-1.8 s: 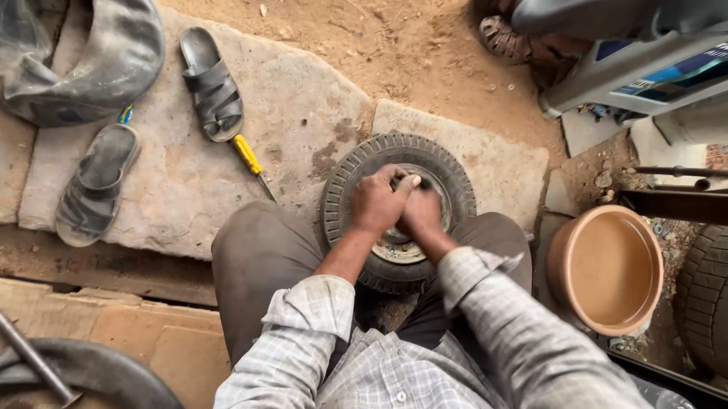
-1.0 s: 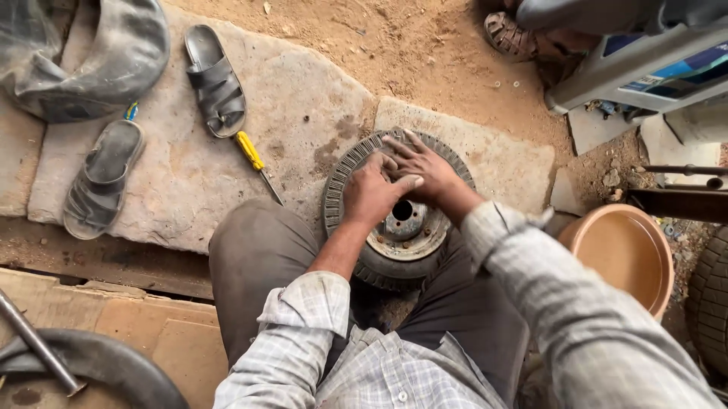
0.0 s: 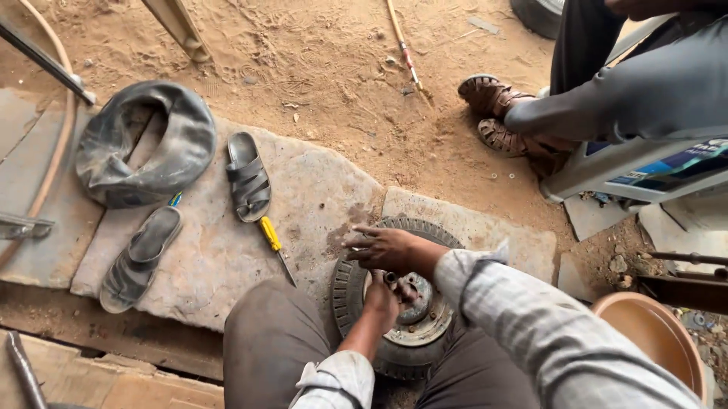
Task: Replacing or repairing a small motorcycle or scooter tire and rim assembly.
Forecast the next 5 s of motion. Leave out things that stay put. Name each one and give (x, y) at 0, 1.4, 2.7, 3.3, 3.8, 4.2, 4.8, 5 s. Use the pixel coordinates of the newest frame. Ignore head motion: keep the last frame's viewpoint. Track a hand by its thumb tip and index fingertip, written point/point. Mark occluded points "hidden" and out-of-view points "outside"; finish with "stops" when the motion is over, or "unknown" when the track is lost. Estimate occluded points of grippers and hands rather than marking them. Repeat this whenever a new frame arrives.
metal T-shaped socket wrench: (388, 277) (387, 285) (414, 284) (404, 281) (398, 277) (395, 297) (395, 300) (402, 307)
left hand: (373, 265)/(396, 282) (368, 235)/(357, 248) (410, 264)/(394, 259) (378, 267)/(369, 275) (367, 257)/(360, 263) (373, 241)/(364, 252) (385, 230)/(372, 251) (400, 234)/(387, 252)
right hand: (392, 278)/(362, 267) (378, 297)/(402, 313) (407, 294)/(414, 280) (397, 291)/(394, 277) (397, 294)/(404, 288) (390, 308)/(407, 318) (394, 319)/(406, 335) (397, 322)/(404, 335)

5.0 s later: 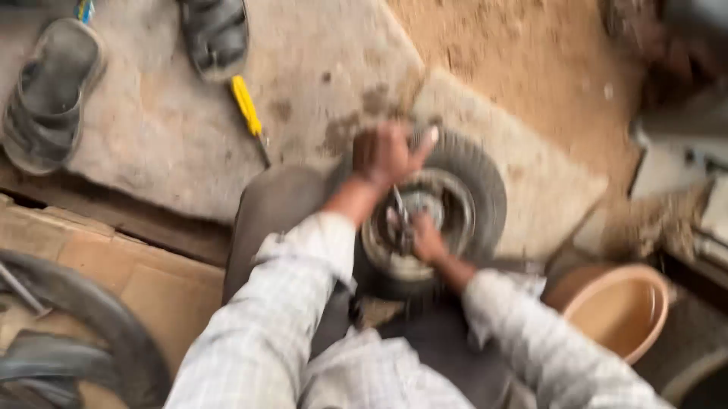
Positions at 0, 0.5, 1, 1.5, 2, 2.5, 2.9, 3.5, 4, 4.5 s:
metal T-shaped socket wrench: (402, 218) (420, 235) (426, 224) (414, 235) (416, 212) (400, 204) (417, 209) (401, 238) (377, 204) (389, 213)
left hand: (429, 138)/(403, 156) (416, 198)/(399, 191) (445, 242)/(434, 228) (443, 249)/(433, 237) (434, 237)/(427, 221) (431, 237)/(430, 225) (440, 240)/(432, 227) (434, 242)/(403, 250) (423, 231)/(396, 242) (405, 160)/(370, 153)
right hand: (389, 225)/(392, 236) (403, 241)/(413, 226) (410, 220)/(410, 205) (404, 238)/(398, 213) (409, 218)/(406, 184) (411, 214)/(423, 170) (399, 218)/(406, 215) (400, 206)/(375, 188) (396, 209)/(409, 201) (375, 214)/(380, 232)

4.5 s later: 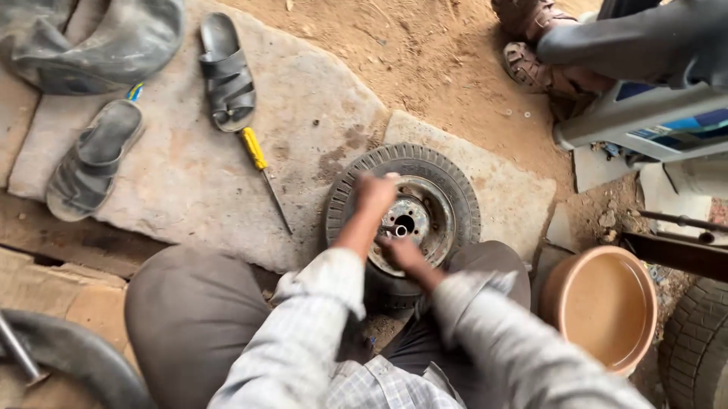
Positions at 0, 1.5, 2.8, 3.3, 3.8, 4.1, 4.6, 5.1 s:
metal T-shaped socket wrench: (390, 229) (385, 224) (394, 235) (399, 237) (397, 233) (388, 244) (385, 231) (389, 235)
left hand: (396, 175)/(367, 177) (385, 154)/(382, 164) (431, 151)/(419, 158) (389, 237)/(397, 269) (379, 199)/(364, 209) (381, 174)/(375, 188) (400, 172)/(392, 182) (368, 228)/(368, 238)
right hand: (379, 237)/(385, 255) (372, 235)/(385, 253) (365, 257)/(372, 248) (402, 228)/(413, 212) (397, 246)/(412, 245) (376, 253)/(389, 269) (377, 257)/(389, 249) (395, 233)/(405, 206)

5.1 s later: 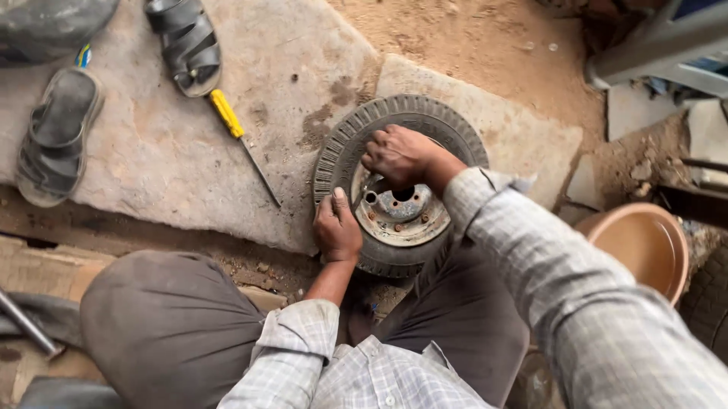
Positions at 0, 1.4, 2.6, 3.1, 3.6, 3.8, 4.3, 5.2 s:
metal T-shaped socket wrench: (365, 194) (388, 194) (395, 204) (404, 202) (382, 204) (383, 197) (380, 196) (438, 171)
left hand: (340, 188)/(343, 196) (348, 131)/(340, 132) (432, 150)/(413, 147) (393, 182)/(378, 180) (370, 164)/(362, 162) (374, 148)/(364, 156) (383, 127)/(364, 148) (410, 130)/(395, 128)
right hand: (372, 193)/(383, 159) (369, 207)/(396, 217) (378, 205)/(378, 204) (388, 202)/(391, 192) (371, 211)/(378, 199) (366, 207)/(373, 195) (367, 205)/(370, 201) (428, 184)/(432, 173)

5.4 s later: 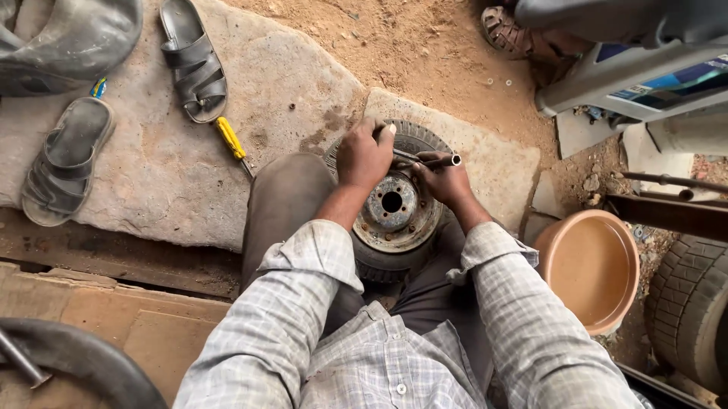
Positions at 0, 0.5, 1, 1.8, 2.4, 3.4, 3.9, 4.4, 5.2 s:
metal T-shaped socket wrench: (422, 161) (429, 159) (424, 163) (420, 149) (423, 150) (417, 147) (418, 151) (403, 167) (412, 163)
left hand: (389, 128)/(382, 131) (436, 151)/(433, 143) (440, 156)/(442, 149) (436, 149)/(421, 145) (438, 146)/(416, 139) (437, 151)/(416, 139) (440, 152)/(418, 145) (369, 124)/(364, 140) (423, 128)/(405, 131)
right hand: (414, 166)/(419, 156) (411, 172)/(408, 164) (418, 183)/(423, 168) (416, 162)/(424, 143) (399, 192)/(399, 183) (415, 176)/(426, 172) (414, 165)/(415, 156) (396, 167)/(402, 159) (403, 152)/(395, 158)

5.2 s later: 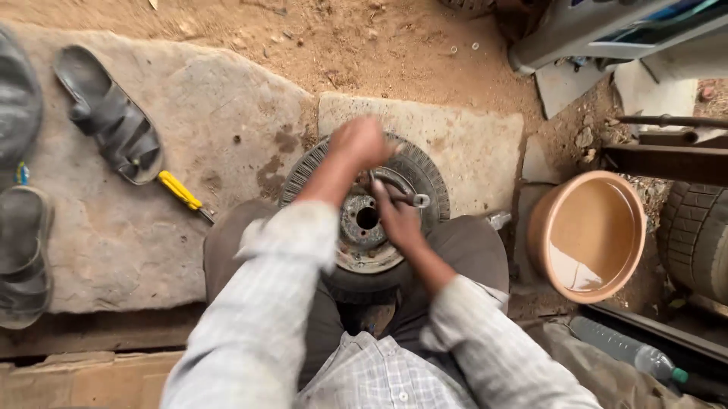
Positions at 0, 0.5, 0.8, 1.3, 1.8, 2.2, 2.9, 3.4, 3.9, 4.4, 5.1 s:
metal T-shaped socket wrench: (389, 193) (399, 195) (395, 199) (387, 200) (385, 193) (379, 186) (472, 198) (484, 242) (443, 200) (423, 189) (417, 201)
small scooter tire with metal rim: (366, 216) (366, 216) (366, 216) (366, 216) (366, 216) (366, 216) (381, 211) (381, 198) (368, 221) stops
left hand: (393, 154)/(375, 159) (369, 173)/(356, 176) (369, 197)/(365, 210) (353, 171)/(345, 179) (343, 148)/(341, 156) (350, 116)/(348, 137) (370, 171)/(350, 144) (382, 168)/(361, 108) (331, 267)/(288, 269) (421, 198)/(386, 195) (437, 205)/(421, 188)
right hand: (376, 185)/(370, 187) (391, 194)/(393, 186) (380, 211)/(380, 196) (385, 206)/(412, 193) (378, 206)/(403, 199) (373, 194)/(396, 200) (450, 205)/(458, 196) (471, 241)/(475, 239) (447, 204)/(434, 201) (402, 195)/(402, 184) (405, 182)/(405, 164)

